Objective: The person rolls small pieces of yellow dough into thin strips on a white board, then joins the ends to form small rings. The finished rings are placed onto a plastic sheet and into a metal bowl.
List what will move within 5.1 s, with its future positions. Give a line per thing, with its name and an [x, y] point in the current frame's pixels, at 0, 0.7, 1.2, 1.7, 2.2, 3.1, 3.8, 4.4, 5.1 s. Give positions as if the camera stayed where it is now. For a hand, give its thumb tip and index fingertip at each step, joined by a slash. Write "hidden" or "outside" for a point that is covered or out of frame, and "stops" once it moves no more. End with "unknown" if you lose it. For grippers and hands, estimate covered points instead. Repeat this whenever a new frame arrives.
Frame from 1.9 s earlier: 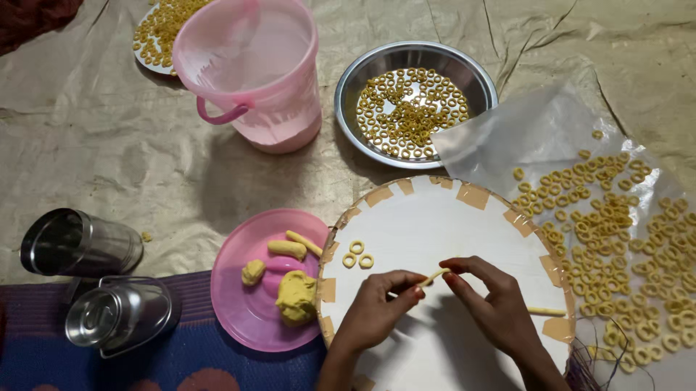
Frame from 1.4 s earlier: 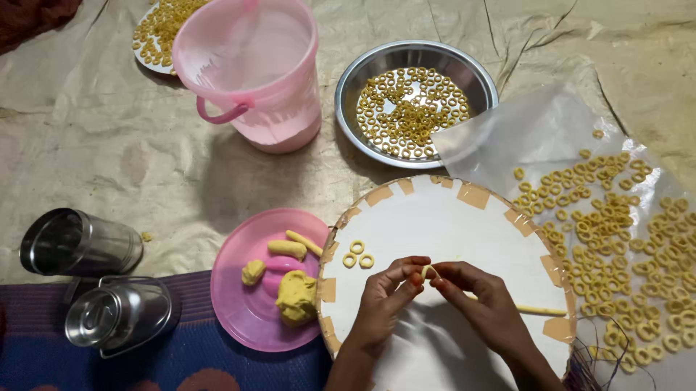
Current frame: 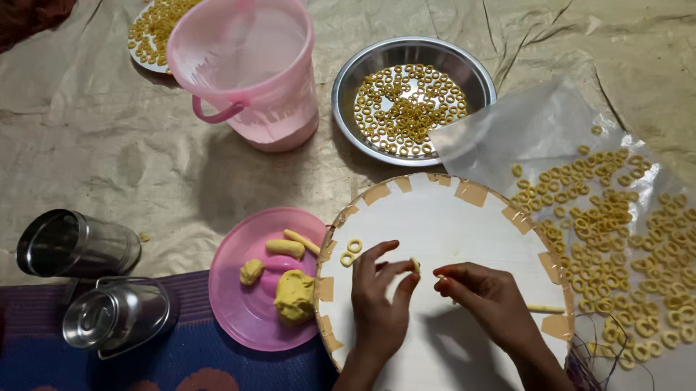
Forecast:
yellow dough piece shaped into a ring: [415, 265] [399, 261] [398, 261] [393, 272] [395, 282] hidden hidden hidden hidden
left hand: [414, 277]/[412, 267] [404, 278]/[402, 265] [400, 276]/[400, 261] [388, 280]/[391, 275] [381, 291]/[387, 287] [414, 280]/[420, 270] [425, 299]/[423, 290] [414, 275]/[426, 275] [425, 280]/[429, 269]

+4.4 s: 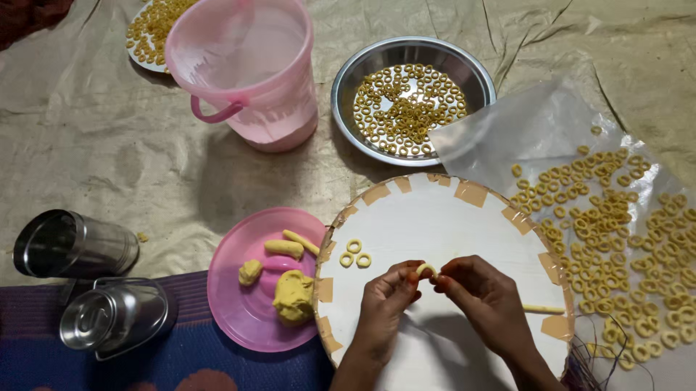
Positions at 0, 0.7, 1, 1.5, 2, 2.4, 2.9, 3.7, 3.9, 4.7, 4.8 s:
yellow dough piece shaped into a ring: [426, 270] [423, 271] [426, 272] [427, 273] [404, 268] [423, 278] [427, 282] stops
left hand: [415, 276]/[427, 275] [425, 280]/[429, 269] [428, 283]/[432, 272] [424, 283]/[434, 276] [403, 279]/[405, 281] [413, 276]/[424, 289] [428, 289]/[432, 282] [426, 286]/[431, 280] [427, 288]/[432, 285] [417, 284]/[425, 282] [417, 282]/[428, 282]
right hand: [445, 284]/[442, 274] [435, 292]/[432, 282] [433, 290]/[433, 280] [434, 291]/[437, 278] [446, 286]/[448, 277] [445, 285]/[431, 264] [446, 287]/[439, 274] [442, 293]/[431, 280] [440, 294]/[440, 278] [432, 295]/[431, 273] [434, 290]/[432, 274]

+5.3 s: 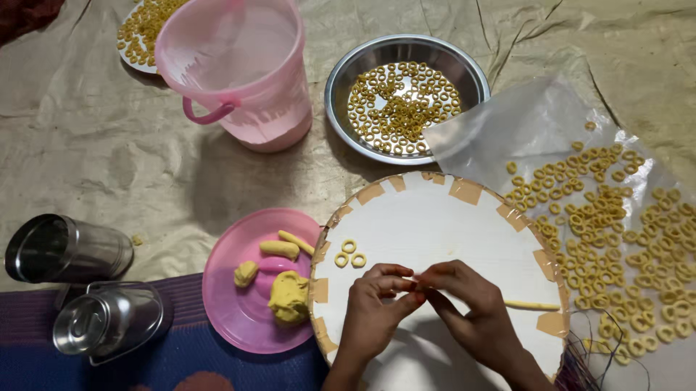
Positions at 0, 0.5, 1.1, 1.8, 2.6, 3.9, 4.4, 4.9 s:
yellow dough piece shaped into a ring: hidden [399, 287] [399, 287] [399, 287] [399, 287] [399, 287] [428, 213] [432, 189]
yellow dough piece shaped into a ring: [416, 282] [412, 273] [408, 274] [401, 271] [414, 283] [405, 199] stops
left hand: [422, 295]/[421, 288] [390, 268]/[405, 273] [395, 272]/[405, 268] [395, 275]/[401, 276] [419, 293]/[417, 283] [334, 254]/[341, 244] stops
right hand: [430, 297]/[419, 277] [448, 281]/[438, 270] [446, 281]/[436, 272] [446, 280]/[436, 272] [438, 275]/[410, 268] [392, 272]/[391, 258] [428, 214]/[429, 207] [435, 193]/[439, 178]

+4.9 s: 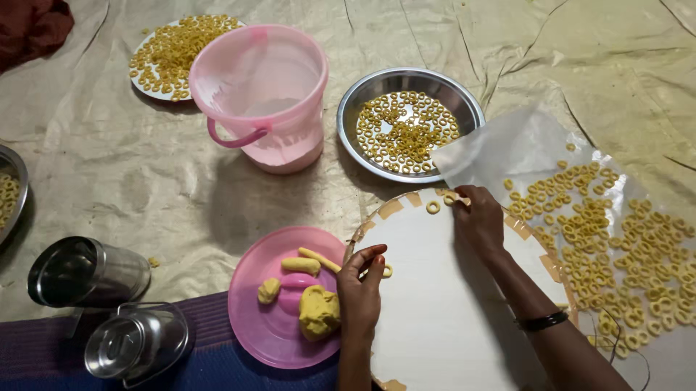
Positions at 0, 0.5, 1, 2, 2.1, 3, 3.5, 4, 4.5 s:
small yellow dough ring: [386, 270] [383, 269] [420, 208] stops
small yellow dough ring: [373, 269] [373, 269] [373, 269] [373, 269] [373, 269] [397, 229] [397, 206] stops
thin yellow dough strip: [560, 306] [560, 306] [560, 306] [560, 306] [560, 306] [560, 306] [560, 306] [523, 296] [472, 301]
left hand: [381, 258]/[385, 249] [377, 257]/[381, 248] [378, 255]/[381, 247] [370, 255]/[372, 246] [369, 254]/[372, 247] [366, 255]/[368, 245] [367, 255]/[369, 245] [368, 252]/[370, 241] [378, 257]/[381, 247]
right hand: [455, 202]/[457, 189] [391, 274]/[390, 266] [422, 205]/[425, 197] [471, 203]/[472, 195] [477, 202]/[477, 194] [399, 229]/[399, 222] [420, 216]/[417, 205] [491, 301]/[489, 284] [443, 304]/[443, 293]

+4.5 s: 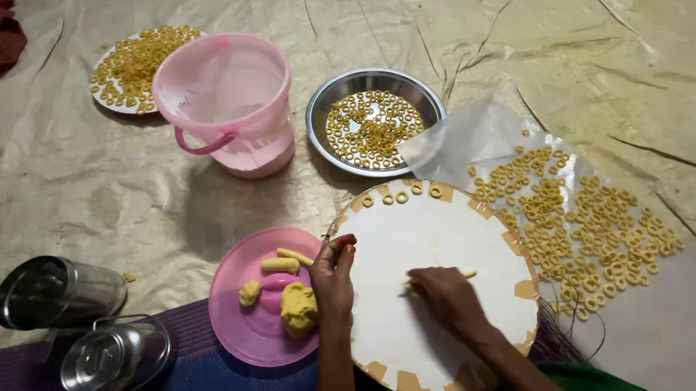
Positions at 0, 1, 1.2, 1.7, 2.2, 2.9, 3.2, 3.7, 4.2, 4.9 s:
thin yellow dough strip: [440, 280] [420, 254] [421, 252] [442, 243] [457, 247] stops
yellow dough piece shaped into a ring: hidden hidden hidden [427, 264] [436, 280] hidden hidden hidden [429, 275] [447, 277]
left hand: [351, 247]/[353, 238] [391, 259]/[388, 249] [402, 271]/[396, 258] [419, 264]/[414, 264] [406, 267]/[403, 261] [381, 256]/[377, 247] [379, 257]/[377, 248] [379, 258]/[374, 249] [388, 258]/[384, 249] [443, 280]/[438, 280]
right hand: [416, 287]/[414, 277] [442, 246]/[440, 228] [436, 264]/[433, 247] [448, 269]/[445, 247] [443, 288]/[440, 274] [403, 257]/[403, 224] [396, 238]/[398, 205] [396, 243]/[397, 210] [435, 276]/[431, 262] [458, 278]/[457, 266]

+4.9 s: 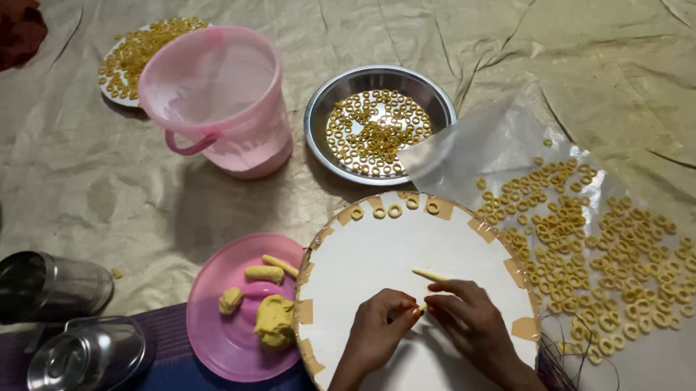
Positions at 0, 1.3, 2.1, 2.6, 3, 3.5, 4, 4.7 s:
thin yellow dough strip: [434, 276] [434, 276] [434, 276] [434, 276] [434, 276] [434, 276] [434, 276] [420, 281]
yellow dough piece shaped into a ring: [422, 310] [426, 303] [401, 292] [395, 287] [395, 285] [419, 300] [442, 270] [433, 228]
left hand: [417, 312]/[414, 310] [421, 313]/[426, 302] [400, 297]/[403, 295] [389, 295]/[397, 292] [394, 295]/[397, 294] [414, 309]/[416, 303] [402, 303]/[399, 294] [368, 289]/[365, 277]
right hand: [434, 311]/[433, 299] [428, 314]/[432, 294] [429, 309]/[428, 298] [431, 309]/[428, 299] [431, 307]/[427, 299] [441, 294]/[421, 287] [457, 269]/[445, 256] [433, 294]/[435, 278]

